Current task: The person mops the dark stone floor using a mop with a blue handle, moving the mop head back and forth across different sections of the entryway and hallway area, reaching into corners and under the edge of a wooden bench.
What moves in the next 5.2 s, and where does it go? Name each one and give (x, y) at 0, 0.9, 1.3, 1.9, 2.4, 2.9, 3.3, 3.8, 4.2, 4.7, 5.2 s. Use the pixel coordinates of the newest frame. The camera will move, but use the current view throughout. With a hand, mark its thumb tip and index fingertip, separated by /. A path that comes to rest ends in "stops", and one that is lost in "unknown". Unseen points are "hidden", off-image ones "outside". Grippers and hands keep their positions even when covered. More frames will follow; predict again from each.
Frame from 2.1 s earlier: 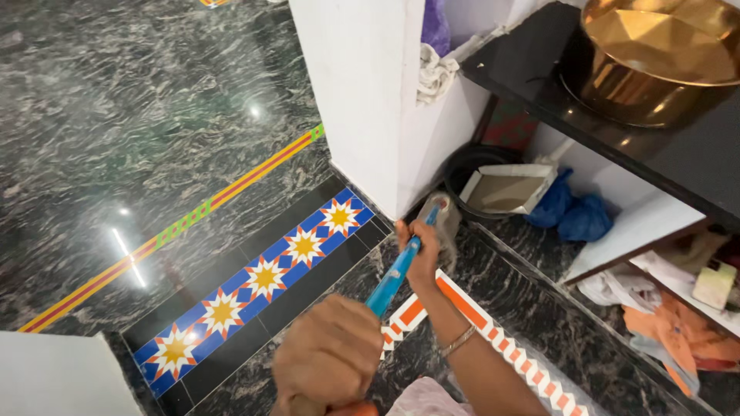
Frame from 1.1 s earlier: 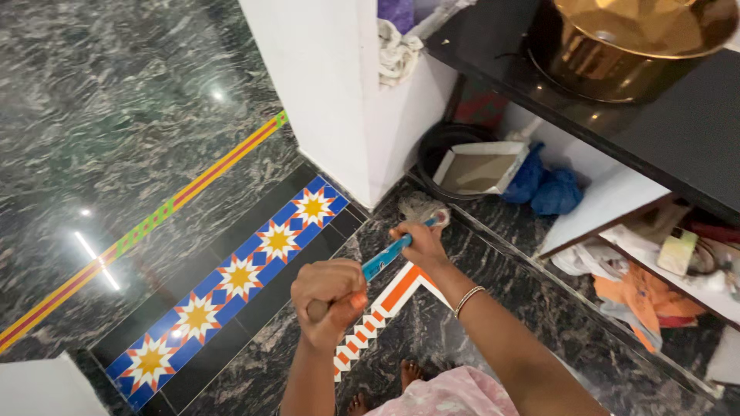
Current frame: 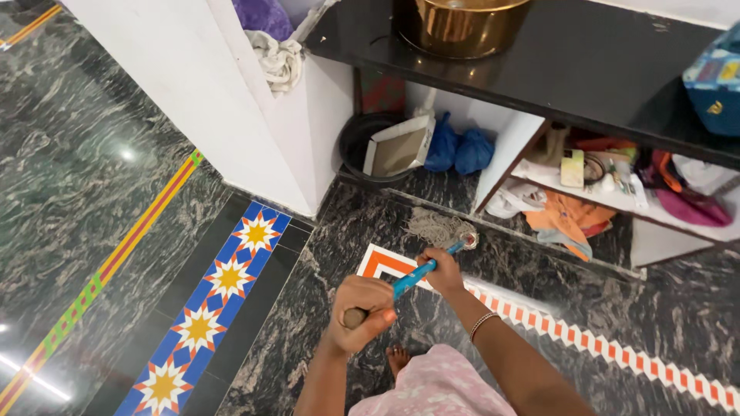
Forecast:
string mop with blue handle: (424, 270) (410, 377) (361, 344) (411, 394) (496, 400) outside outside (563, 403) outside outside outside
left hand: (390, 317)/(363, 319) outside outside outside outside outside outside outside outside outside outside
right hand: (418, 261)/(429, 266) (403, 342)/(413, 358) (356, 309)/(370, 308) (395, 363)/(397, 362) (480, 359)/(490, 370) (454, 373)/(463, 383) (487, 380)/(483, 392) (533, 366)/(541, 370) (533, 405)/(545, 406) outside outside

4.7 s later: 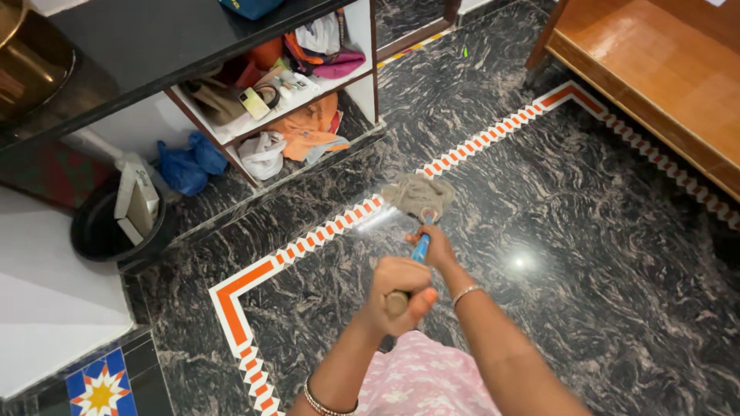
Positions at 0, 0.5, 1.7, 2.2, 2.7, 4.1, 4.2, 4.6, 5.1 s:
string mop with blue handle: (422, 245) (394, 268) (459, 289) (437, 302) (458, 361) outside outside outside (596, 414)
left hand: (433, 295)/(403, 300) (323, 217)/(315, 242) (448, 313)/(438, 323) (399, 275)/(387, 297) outside/(404, 386) outside outside outside outside
right hand: (413, 233)/(416, 235) (392, 274)/(404, 263) (451, 264)/(458, 276) (432, 277)/(433, 289) (452, 319)/(457, 341) (539, 377)/(542, 390) (558, 382)/(557, 400) (590, 398)/(602, 406) (568, 368)/(569, 382)

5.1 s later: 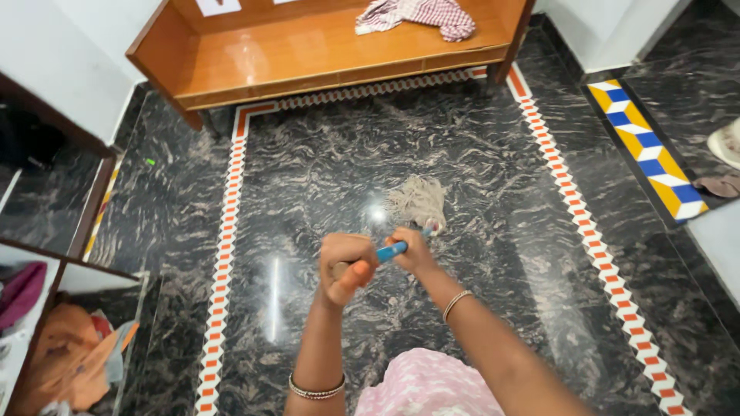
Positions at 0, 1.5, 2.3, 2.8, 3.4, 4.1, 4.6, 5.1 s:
string mop with blue handle: (395, 250) (492, 302) (549, 328) (610, 328) (584, 345) outside outside outside
left hand: (365, 265)/(363, 274) (518, 361)/(487, 357) (613, 311)/(585, 328) (702, 412)/(656, 404) (632, 406)/(582, 389) outside outside outside
right hand: (386, 244)/(396, 249) (470, 281)/(482, 291) (500, 305)/(501, 301) (563, 302)/(571, 319) (537, 312)/(548, 327) outside outside (638, 407)/outside

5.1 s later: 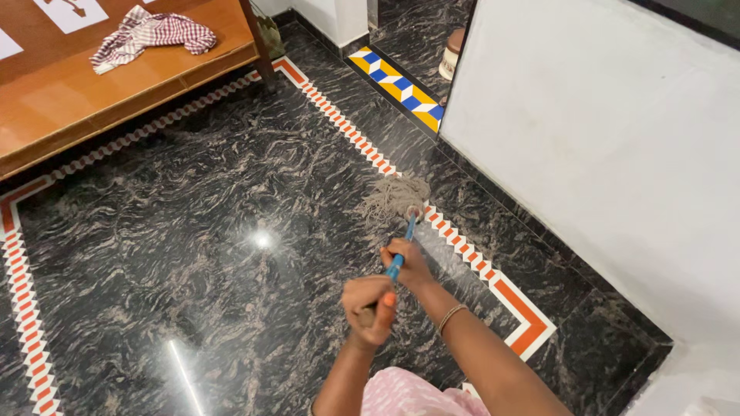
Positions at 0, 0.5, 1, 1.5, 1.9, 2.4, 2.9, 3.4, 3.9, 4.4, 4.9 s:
string mop with blue handle: (397, 265) (434, 264) (439, 235) (415, 216) (429, 191) (449, 167) (498, 133) (479, 146) (475, 158) (514, 199) (480, 205)
left hand: (393, 291)/(384, 306) (467, 282)/(433, 293) (460, 261)/(438, 272) (423, 202)/(412, 211) (448, 200)/(420, 211) (465, 151)/(448, 171) (546, 133)/(518, 148) (508, 150)/(486, 166) (469, 145)/(445, 169) (499, 172)/(482, 190) (470, 210)/(433, 231)
right hand: (381, 252)/(394, 260) (398, 278)/(410, 272) (418, 224)/(432, 234) (394, 216)/(401, 224) (419, 189)/(425, 198) (423, 177)/(438, 187) (471, 140)/(483, 148) (455, 152)/(461, 154) (460, 175)/(462, 177) (502, 216)/(502, 218) (444, 206)/(460, 216)

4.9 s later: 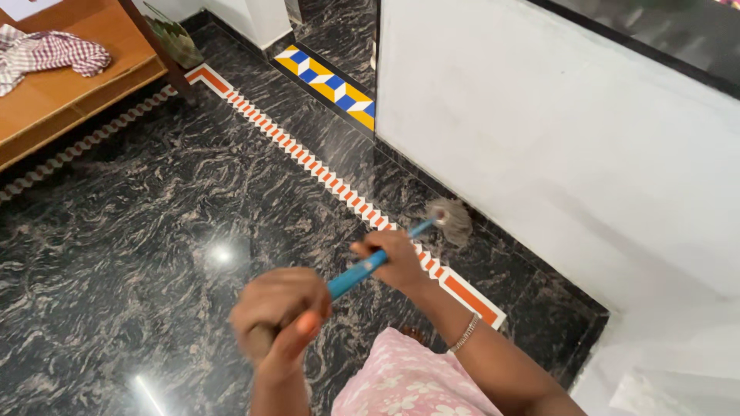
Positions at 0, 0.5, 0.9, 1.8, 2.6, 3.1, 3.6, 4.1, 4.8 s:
string mop with blue handle: (372, 262) (339, 313) (360, 332) (435, 317) (480, 307) (474, 306) (473, 332) (530, 323) (555, 295)
left hand: (313, 319)/(287, 335) (293, 367)/(274, 382) (300, 359)/(297, 365) (434, 355)/(419, 360) (545, 375)/(505, 371) (511, 347)/(476, 353) (491, 274)/(480, 310) (606, 404)/(557, 394) (627, 369)/(558, 365)
right hand: (352, 249)/(371, 257) (336, 293)/(351, 301) (362, 317)/(367, 320) (414, 299)/(421, 306) (458, 283)/(455, 296) (444, 292)/(450, 291) (442, 312)/(447, 323) (504, 301)/(495, 308) (513, 259)/(520, 275)

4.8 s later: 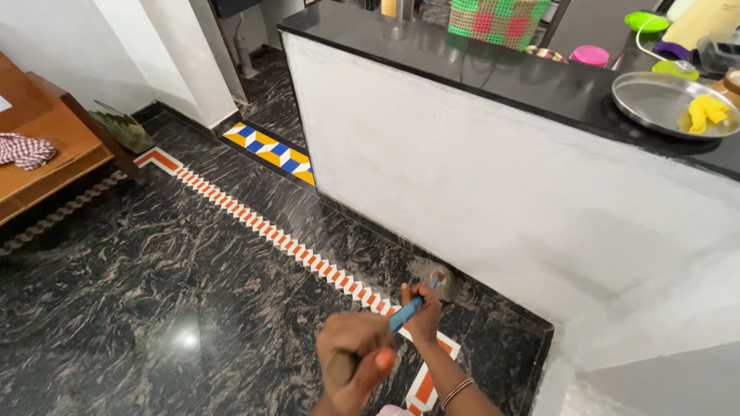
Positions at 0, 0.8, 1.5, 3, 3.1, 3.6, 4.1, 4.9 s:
string mop with blue handle: (412, 307) (434, 326) (387, 412) outside outside outside outside outside
left hand: (393, 347)/(364, 361) (392, 328)/(384, 343) outside outside outside outside outside outside
right hand: (404, 285)/(414, 300) (434, 317)/(441, 319) (397, 392)/(404, 398) (471, 407)/(483, 408) outside outside outside outside

